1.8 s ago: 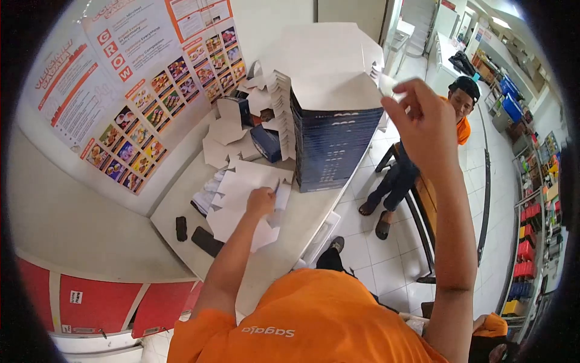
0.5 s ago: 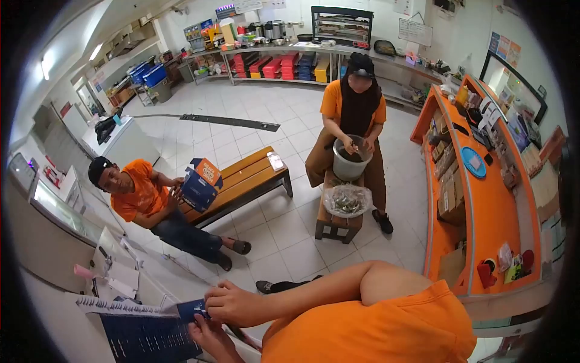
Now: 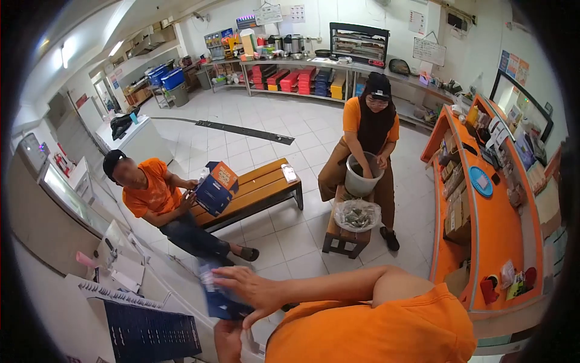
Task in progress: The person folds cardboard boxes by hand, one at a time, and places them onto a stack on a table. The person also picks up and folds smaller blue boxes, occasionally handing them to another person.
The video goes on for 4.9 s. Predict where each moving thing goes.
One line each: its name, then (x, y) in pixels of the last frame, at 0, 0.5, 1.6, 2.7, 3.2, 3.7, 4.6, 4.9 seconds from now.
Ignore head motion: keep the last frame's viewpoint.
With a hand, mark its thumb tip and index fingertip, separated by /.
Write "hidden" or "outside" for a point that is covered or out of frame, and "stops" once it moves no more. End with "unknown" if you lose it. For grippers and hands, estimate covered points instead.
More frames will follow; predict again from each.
blue and white cardboard box: (222, 295) (261, 329) (210, 299) (216, 330) (222, 322) (223, 321) (220, 327) (218, 324)
left hand: (241, 317)/(236, 310) (256, 331)/(253, 328) (255, 327)/(251, 326) (224, 317)/(224, 313) (230, 312)/(231, 310) (227, 313)/(228, 309) (226, 316)/(229, 310) (220, 318)/(219, 315)
right hand: (234, 309)/(224, 291) (260, 316)/(259, 309) (217, 253)/(218, 244) (230, 314)/(214, 307) (234, 312)/(223, 307) (233, 310)/(221, 303) (228, 311)/(216, 305) (235, 318)/(223, 316)

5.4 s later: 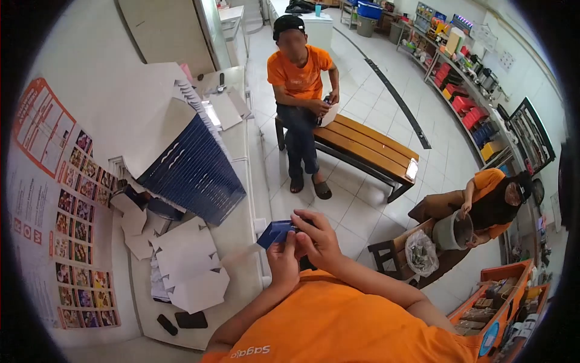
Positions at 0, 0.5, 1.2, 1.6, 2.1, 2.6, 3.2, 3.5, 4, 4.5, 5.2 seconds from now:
blue and white cardboard box: (274, 234) (279, 227) (292, 264) (295, 227) (288, 239) (169, 88) (138, 115) (147, 121) (143, 126) (145, 124) (146, 132)
left hand: (288, 229)/(294, 230) (293, 231)/(296, 226) (281, 255)/(275, 233) (302, 260)/(287, 232) (286, 294)/(276, 250) (124, 191)/(96, 172) (135, 169)/(129, 159) (135, 171)/(129, 167) (131, 180)/(129, 163) (132, 180)/(124, 173) (187, 247)/(187, 250)
right hand: (298, 233)/(293, 216) (297, 233)/(295, 210) (299, 247)/(297, 234) (309, 244)/(309, 241) (321, 236)/(314, 210) (178, 93)/(184, 70) (179, 100)/(184, 80) (185, 98)/(187, 86) (184, 92)/(188, 92) (174, 107)/(183, 95) (266, 198)/(269, 189)

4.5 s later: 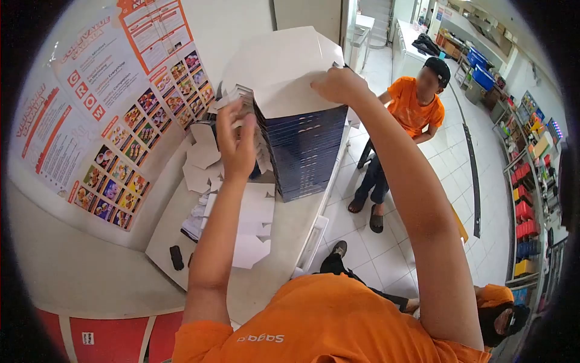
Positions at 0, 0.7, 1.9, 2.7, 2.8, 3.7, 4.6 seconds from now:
blue and white cardboard box: (246, 222) (243, 222) (385, 227) (392, 270) (392, 264) (420, 194) (405, 177)
left hand: (257, 121)/(249, 110) (247, 205)/(244, 207) (361, 217)/(365, 217) (373, 267)/(372, 259) (374, 267)/(371, 263) (405, 228)/(405, 225) (396, 188)/(400, 192)
right hand: (322, 84)/(331, 79) (372, 205)/(377, 199) (364, 253)/(378, 245) (391, 270)/(393, 256) (388, 273)/(389, 262) (446, 208)/(440, 203) (403, 203)/(409, 186)

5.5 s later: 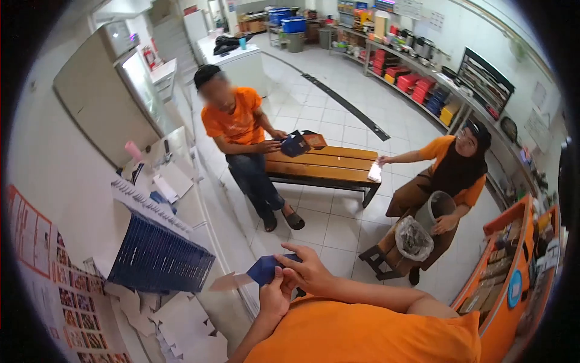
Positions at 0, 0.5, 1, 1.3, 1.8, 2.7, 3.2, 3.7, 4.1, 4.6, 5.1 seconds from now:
blue and white cardboard box: (265, 270) (281, 298) (277, 312) (268, 291) (273, 300) (92, 179) (105, 221) (104, 225) (105, 219) (102, 231) (102, 231)
blue and white cardboard box: (188, 329) (188, 329) (188, 329) (188, 329) (188, 329) (188, 329) (188, 329) (188, 329) (188, 329) (189, 334) (221, 290)
left hand: (274, 265)/(281, 262) (266, 296)/(269, 294) (267, 309)/(252, 291) (269, 307)/(247, 287) (244, 329)/(235, 293) (86, 269)/(80, 262) (103, 271)/(91, 259) (104, 281)/(100, 264) (172, 295)/(152, 294) (187, 319)/(186, 322) (208, 302)/(207, 289)
right hand: (285, 271)/(276, 255) (285, 289)/(283, 272) (272, 302)/(269, 293) (276, 298)/(281, 297) (302, 292)/(290, 274) (107, 199)/(111, 175) (121, 195)/(123, 185) (119, 192)/(120, 188) (115, 197)/(119, 188) (141, 273)/(141, 259) (245, 338)/(243, 326)

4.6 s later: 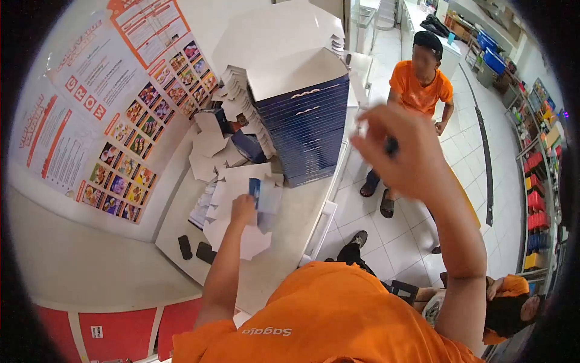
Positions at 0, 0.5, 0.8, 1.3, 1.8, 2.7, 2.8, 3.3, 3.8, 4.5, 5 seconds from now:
blue and white cardboard box: (243, 211) (383, 214) (409, 232) (437, 229) (390, 272) (429, 263) (435, 265) (410, 256) (404, 255) (415, 273) (423, 271)
left hand: (253, 198)/(249, 199) (338, 211)/(341, 198) (373, 210)/(373, 212) (398, 240)/(403, 236) (370, 266)/(369, 262) (401, 256)/(409, 251) (398, 240)/(404, 242) (397, 248)/(401, 244) (391, 245)/(394, 247) (399, 257)/(402, 255) (400, 264)/(406, 256)
right hand: (357, 136)/(367, 125) (339, 269)/(353, 259) (382, 244)/(398, 238) (408, 250)/(431, 233) (384, 272)/(389, 267) (417, 279)/(418, 258) (404, 284)/(411, 261) (388, 273)/(408, 245) (392, 265)/(402, 243) (396, 281)/(398, 262) (397, 265)/(418, 250)

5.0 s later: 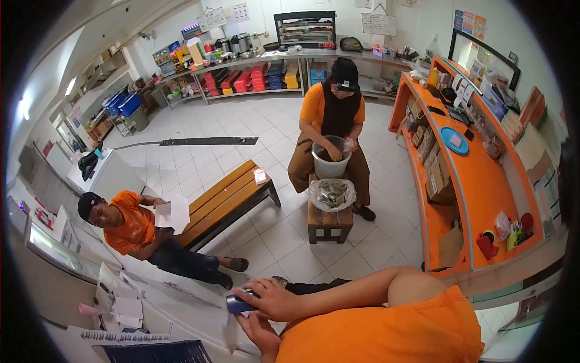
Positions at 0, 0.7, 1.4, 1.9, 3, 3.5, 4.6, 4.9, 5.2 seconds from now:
blue and white cardboard box: (240, 305) (258, 332) (265, 329) (221, 307) hidden outside outside stops
left hand: (249, 309)/(244, 299) (244, 330)/(224, 320) (255, 325)/(223, 314) (223, 344)/(194, 341) unknown
right hand: (252, 309)/(234, 293) (267, 329)/(238, 314) (253, 316)/(248, 313) (230, 294)/(230, 292) (84, 348)/(73, 332) (97, 343)/(88, 333) (93, 350)/(90, 336) (82, 350)/(81, 334) outside/(119, 352)

